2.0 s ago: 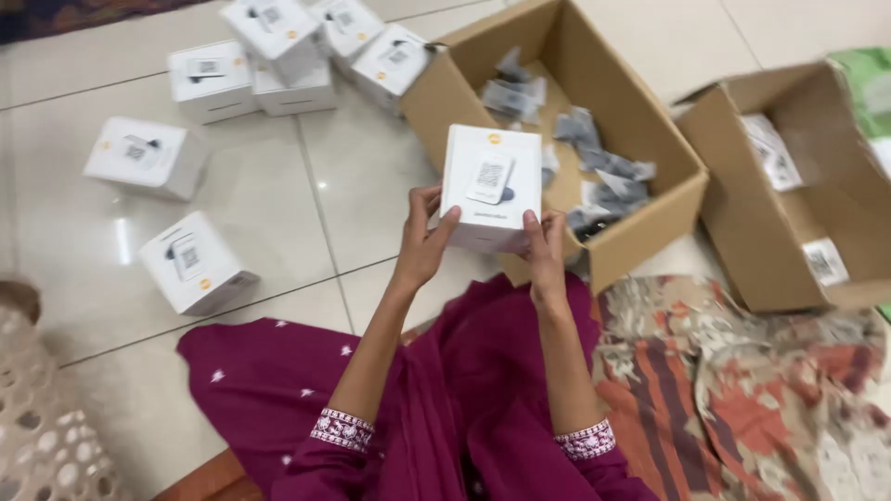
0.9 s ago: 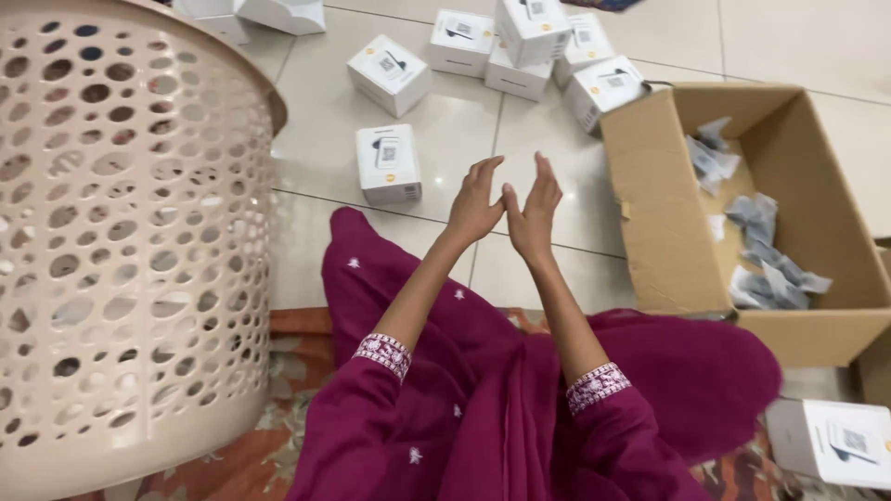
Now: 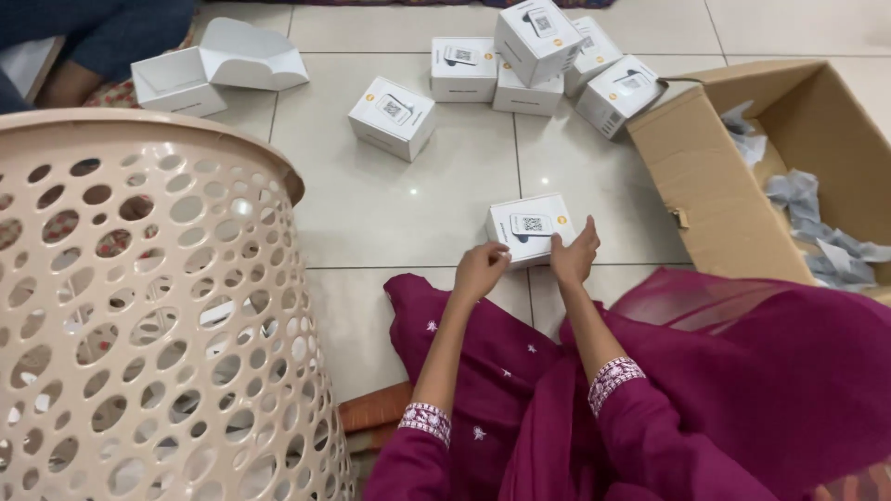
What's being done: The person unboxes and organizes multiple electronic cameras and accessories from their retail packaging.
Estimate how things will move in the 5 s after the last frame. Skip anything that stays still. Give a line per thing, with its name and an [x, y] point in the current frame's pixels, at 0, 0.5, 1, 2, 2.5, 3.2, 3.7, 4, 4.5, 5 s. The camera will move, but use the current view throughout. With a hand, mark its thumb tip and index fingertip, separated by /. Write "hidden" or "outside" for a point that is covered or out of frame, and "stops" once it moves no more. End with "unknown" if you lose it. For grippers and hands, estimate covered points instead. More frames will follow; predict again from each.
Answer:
white retail box with QR picture: [530, 230] [551, 248] [536, 245] [543, 246] [557, 260] [555, 256] [555, 258] [554, 261] [556, 264] [569, 258]
white cardboard insert: hidden hidden hidden hidden hidden [552, 254] [552, 254] [545, 258] [552, 258] [644, 225]
left hand: [514, 264]/[509, 260] [525, 251]/[493, 237] [526, 257]/[509, 266] [497, 270]/[492, 252] [527, 282]/[509, 270] [568, 297]/[549, 273] [550, 295]/[519, 260] [554, 310]/[518, 261] [553, 308]/[508, 257] [570, 305]/[543, 260]
right hand: [554, 236]/[594, 216] [556, 271]/[578, 248] [565, 285]/[552, 244] [569, 251]/[565, 252] [581, 251]/[578, 251] [649, 147]/[657, 129] [548, 289]/[546, 235] [546, 281]/[541, 243] [549, 283]/[544, 238] [618, 244]/[659, 219]

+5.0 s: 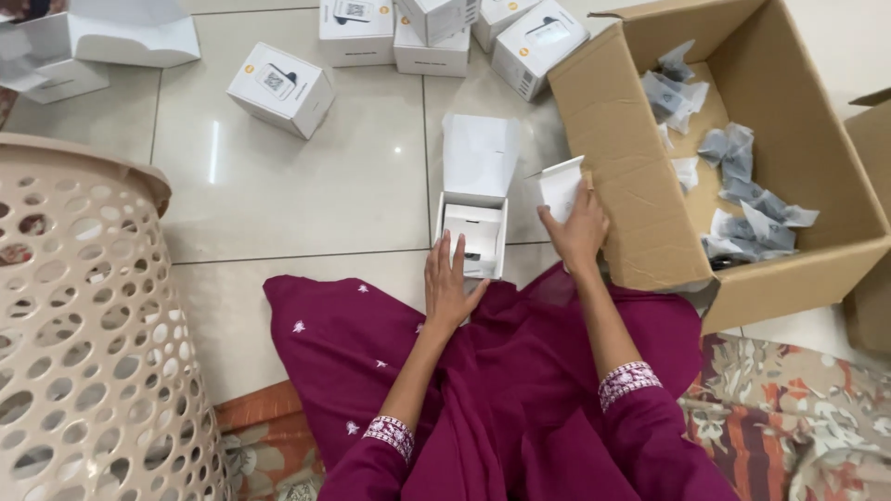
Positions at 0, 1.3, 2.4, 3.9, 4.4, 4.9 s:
white cardboard insert: [561, 188] [568, 213] stops
coiled black cable: hidden hidden [614, 135] [481, 279] hidden hidden
plastic-wrapped power adapter: hidden [655, 176] [602, 160] [506, 254] [492, 240] [495, 255]
left hand: [488, 279]/[455, 235] [619, 213]/[622, 203] [545, 164]/[545, 152] [516, 285]/[505, 245] [492, 244]/[489, 241] [467, 242]/[473, 223]
right hand: [540, 209]/[584, 178] [683, 170]/[699, 163] [633, 161]/[634, 144] [512, 237]/[508, 232] [501, 264]/[497, 229] [503, 272]/[498, 242]

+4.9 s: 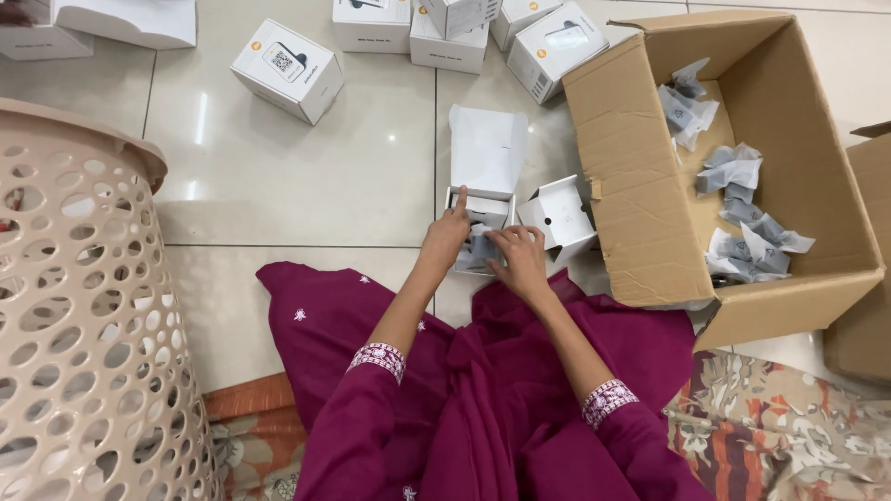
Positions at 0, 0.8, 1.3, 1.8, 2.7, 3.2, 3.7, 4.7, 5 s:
white cardboard insert: [558, 218] [558, 218] [558, 218] [558, 218] [555, 213] [543, 264] [501, 228] [491, 227] [490, 230]
coiled black cable: hidden [475, 225] hidden hidden [492, 212] [492, 212] hidden hidden hidden
plastic-wrapped power adapter: [480, 246] [495, 225] [473, 232] [477, 225] [473, 213] [460, 206] hidden hidden hidden
left hand: [454, 232]/[461, 212] [460, 229]/[460, 229] [451, 221]/[461, 202] [454, 223]/[459, 220] [470, 231]/[473, 196] [530, 228]/[538, 224] [458, 247]/[472, 188] [462, 242]/[468, 200] [454, 242]/[466, 198]
right hand: [487, 265]/[485, 234] [493, 238]/[510, 212] [477, 251]/[475, 220] [482, 237]/[478, 208] [530, 226]/[556, 195] [551, 285]/[560, 244] [532, 252]/[539, 186] [526, 232]/[503, 173] [528, 234]/[498, 174]

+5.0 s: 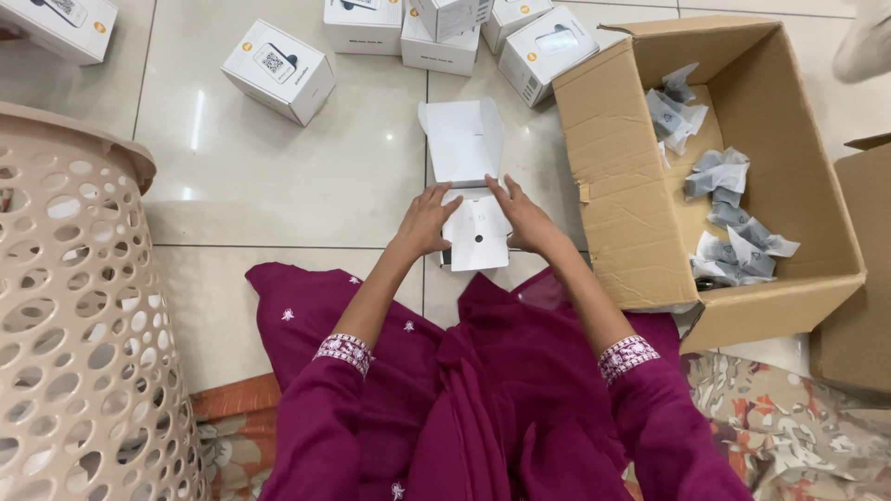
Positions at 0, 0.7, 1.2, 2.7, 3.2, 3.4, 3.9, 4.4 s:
white retail box with QR picture: [472, 220] [470, 218] [467, 223] [500, 237] [487, 243] [486, 251] [481, 240] [490, 228]
left hand: [443, 243]/[455, 199] [435, 230]/[447, 209] [454, 244]/[443, 196] [467, 251]/[458, 229] [466, 249]/[414, 201] [467, 265]/[443, 215] [444, 271]/[434, 240] [453, 212]/[453, 213]
right hand: [517, 235]/[487, 175] [500, 244]/[493, 217] [482, 251]/[492, 197] [521, 226]/[528, 214] [496, 268]/[551, 199] [505, 284]/[523, 230] [494, 292]/[512, 238] [526, 215]/[519, 199]

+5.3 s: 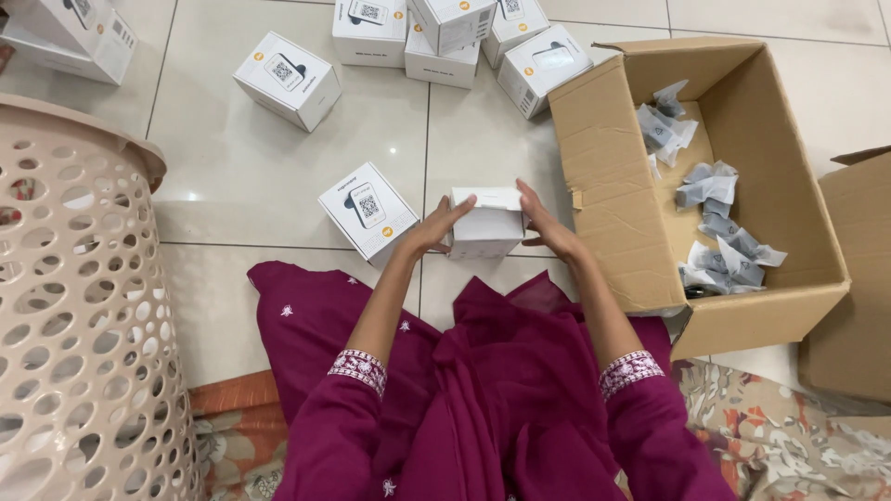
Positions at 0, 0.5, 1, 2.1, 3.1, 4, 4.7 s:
white retail box with QR picture: [486, 223] [617, 219] [846, 410] [798, 479] [798, 479] [798, 479] hidden
white retail box with QR picture: [369, 212] [369, 212] [369, 212] [432, 253] [450, 240] [433, 255] [446, 244]
left hand: [481, 228]/[442, 200] [547, 202]/[529, 191] [754, 398]/[775, 361] [396, 235]/[389, 233] [427, 273]/[414, 251] [467, 274]/[452, 245] [423, 265]/[404, 242]
right hand: [521, 202]/[522, 180] [595, 242]/[618, 214] [795, 430]/[844, 426] [483, 248]/[495, 239] [464, 261]/[464, 257] [450, 238]/[452, 230] [450, 274]/[435, 227]

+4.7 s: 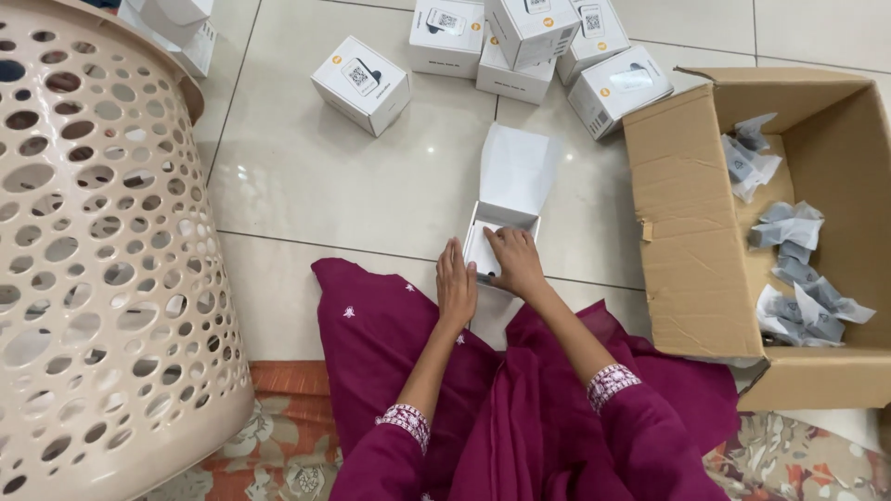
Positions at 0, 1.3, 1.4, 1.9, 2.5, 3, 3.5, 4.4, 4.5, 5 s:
white retail box with QR picture: [501, 242] [514, 261] [520, 261] [509, 252] [540, 252] stops
white cardboard insert: [489, 246] [593, 245] [593, 263] [627, 261] stops
coiled black cable: hidden hidden hidden hidden [698, 341] [722, 289] [749, 227] [548, 260] [545, 267] [519, 250]
plastic-wrapped power adapter: hidden hidden hidden hidden [836, 241] [850, 241] [889, 242] [573, 282] [574, 291] [495, 362]
left hand: [471, 261]/[454, 236] [494, 278]/[481, 237] [502, 285]/[504, 241] [493, 259]/[510, 227] [740, 277]/[772, 256] [707, 347]/[708, 338] [752, 238]/[752, 223] [556, 250]/[560, 234] [554, 277]/[560, 263] [519, 316]/[517, 298]
right hand: [495, 274]/[487, 225] [600, 208]/[601, 219] [599, 237]/[617, 231] [531, 266]/[552, 240] [715, 348]/[714, 312] [837, 251]/[844, 254] outside [601, 265]/[595, 263] [590, 270]/[578, 262] [534, 274]/[537, 263]

